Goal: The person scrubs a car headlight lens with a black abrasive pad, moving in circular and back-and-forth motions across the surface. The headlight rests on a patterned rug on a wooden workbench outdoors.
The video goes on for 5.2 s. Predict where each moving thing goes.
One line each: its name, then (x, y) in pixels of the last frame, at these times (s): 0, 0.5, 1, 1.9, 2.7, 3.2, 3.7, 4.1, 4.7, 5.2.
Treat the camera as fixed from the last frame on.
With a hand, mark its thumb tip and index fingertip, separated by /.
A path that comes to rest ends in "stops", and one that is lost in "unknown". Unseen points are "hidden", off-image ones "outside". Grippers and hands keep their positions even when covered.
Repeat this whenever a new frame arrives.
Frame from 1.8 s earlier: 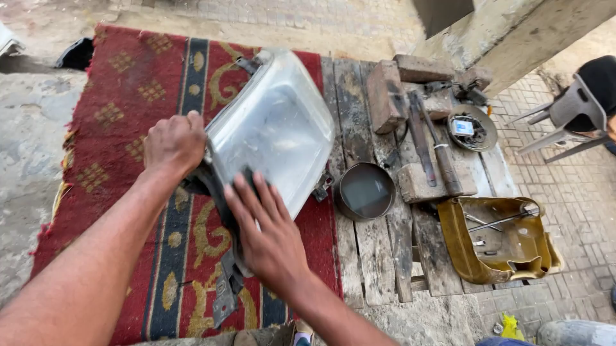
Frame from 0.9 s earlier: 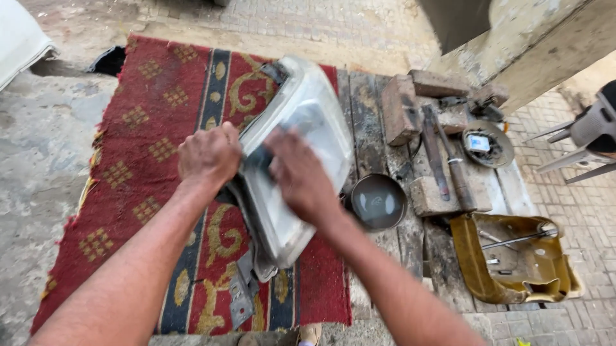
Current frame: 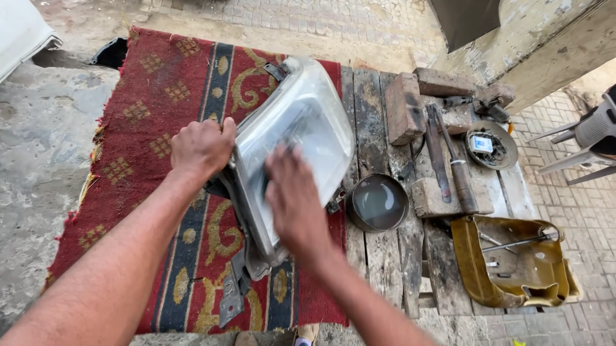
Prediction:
car headlight with cloudy lens: (287, 161) (282, 164) (273, 150) (260, 146) (265, 150) stops
black abrasive pad: (279, 161) (285, 211) (269, 203) (284, 123) (293, 125) (296, 127) (305, 90) (294, 115) (311, 140) (325, 131)
left hand: (229, 114)/(217, 151) (224, 114)/(212, 145) (192, 133)/(194, 136) (195, 102)/(187, 116) (188, 98)/(176, 114) (188, 101)/(183, 119) (199, 97)/(187, 115) (199, 96)/(188, 114) (191, 93)/(184, 109) (199, 95)/(186, 113)
right hand: (270, 189)/(276, 150) (278, 238)/(279, 203) (263, 231)/(263, 191) (250, 164)/(260, 125) (263, 169)/(275, 123) (286, 152)/(284, 127) (284, 109)/(285, 77) (269, 134)/(276, 103) (279, 161)/(304, 134) (296, 139)/(326, 117)

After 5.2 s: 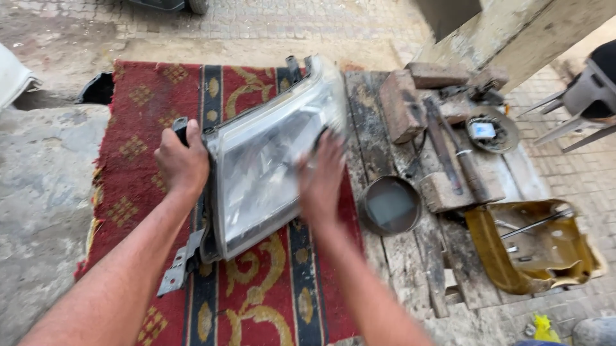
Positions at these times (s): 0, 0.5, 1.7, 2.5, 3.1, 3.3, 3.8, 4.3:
car headlight with cloudy lens: (273, 165) (274, 165) (265, 158) (265, 154) (267, 155) (267, 155) (267, 165) (267, 161)
black abrasive pad: (329, 141) (309, 177) (319, 136) (281, 163) (326, 139) (282, 163) (315, 91) (234, 119)
left hand: (196, 123)/(185, 143) (191, 124)/(186, 143) (189, 109)/(177, 126) (191, 106)/(175, 120) (192, 106)/(179, 122) (194, 107)/(181, 124) (189, 112)/(179, 128) (188, 112)/(178, 132)
right hand: (303, 155)/(327, 126) (283, 207)/(305, 172) (284, 167)/(307, 129) (248, 213)/(267, 159) (296, 165)/(324, 132) (257, 203)/(267, 157) (299, 101)/(301, 87) (217, 152)/(207, 129)

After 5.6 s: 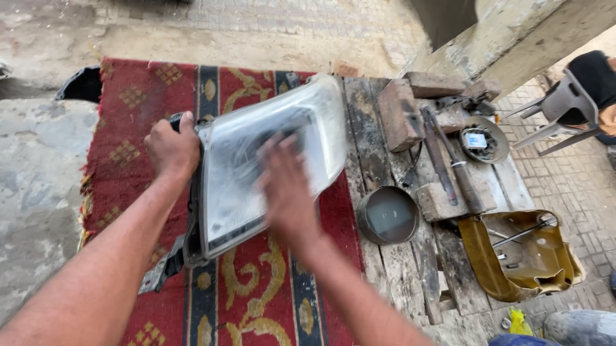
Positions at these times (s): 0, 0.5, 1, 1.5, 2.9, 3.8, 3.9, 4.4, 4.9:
black abrasive pad: (279, 149) (283, 198) (330, 148) (281, 162) (254, 139) (259, 148) (239, 191) (320, 122) (272, 139)
right hand: (265, 176)/(259, 142) (264, 248)/(275, 196) (294, 174)/(329, 135) (262, 203)/(269, 163) (251, 169)/(236, 141) (240, 182)/(236, 144) (226, 238)/(219, 195) (298, 146)/(310, 117) (242, 178)/(251, 133)

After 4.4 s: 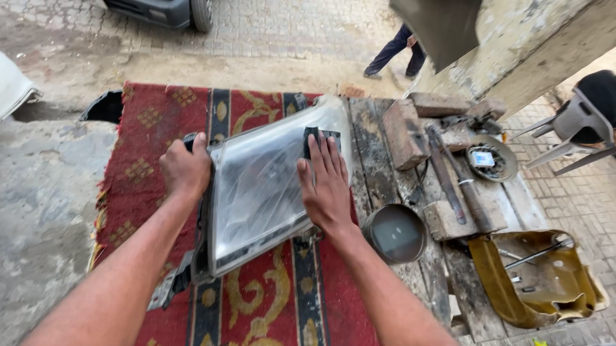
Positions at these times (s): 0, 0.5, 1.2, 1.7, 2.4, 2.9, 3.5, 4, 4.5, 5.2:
black abrasive pad: (321, 143) (275, 159) (253, 141) (270, 197) (307, 204) (320, 187) (329, 143) (279, 143) (253, 137) (316, 132)
right hand: (300, 166)/(312, 138) (245, 197)/(255, 153) (237, 168)/(230, 162) (254, 242)/(257, 194) (275, 240)/(291, 196) (283, 217)/(309, 178) (311, 158)/(326, 133) (258, 172)/(260, 138) (242, 160)/(241, 139) (303, 146)/(304, 127)

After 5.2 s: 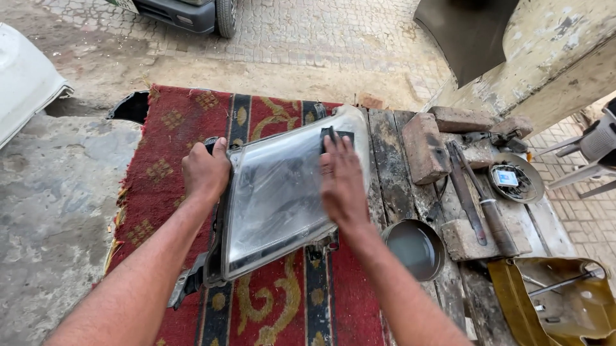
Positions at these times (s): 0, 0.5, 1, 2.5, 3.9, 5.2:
car headlight with cloudy lens: (289, 194) (289, 192) (291, 194) (286, 191) (285, 196) (297, 204)
black abrasive pad: (337, 141) (278, 197) (322, 179) (317, 227) (257, 157) (354, 159)
left hand: (223, 139)/(211, 156) (221, 140)/(208, 156) (222, 137)/(208, 152) (219, 139)/(203, 155) (217, 143)/(202, 160) (298, 153)/(292, 145)
right hand: (323, 154)/(325, 135) (270, 232)/(261, 201) (302, 210)/(310, 174) (273, 278)/(305, 222) (240, 190)/(237, 162) (342, 165)/(347, 146)

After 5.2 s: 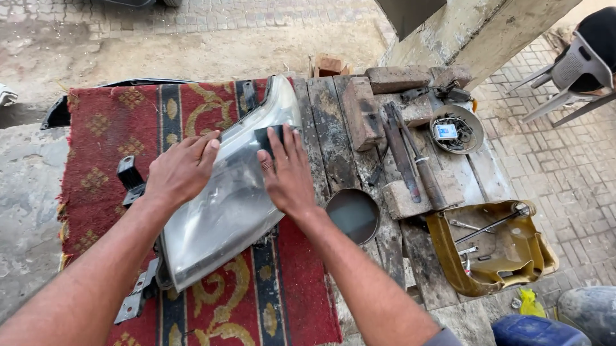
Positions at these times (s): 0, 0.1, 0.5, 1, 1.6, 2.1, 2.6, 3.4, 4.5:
car headlight with cloudy lens: (231, 192) (231, 192) (231, 199) (233, 193) (237, 192) (248, 179) (231, 192) (224, 186) (218, 183)
black abrasive pad: (274, 140) (275, 148) (278, 142) (281, 114) (285, 99) (284, 85) (281, 108) (292, 146) (282, 158)
left hand: (218, 144)/(217, 134) (219, 145)/(219, 136) (220, 156)/(220, 133) (219, 157)/(218, 135) (237, 137)/(226, 130) (237, 144)/(226, 126) (235, 140)/(225, 125) (239, 125)/(231, 121) (227, 108)/(225, 108)
right hand: (259, 150)/(269, 127) (251, 166)/(264, 135) (254, 160)/(268, 127) (268, 125)/(272, 104) (278, 105)/(274, 97) (285, 70)/(282, 75) (269, 115)/(274, 103) (272, 146)/(299, 128) (251, 180)/(290, 148)

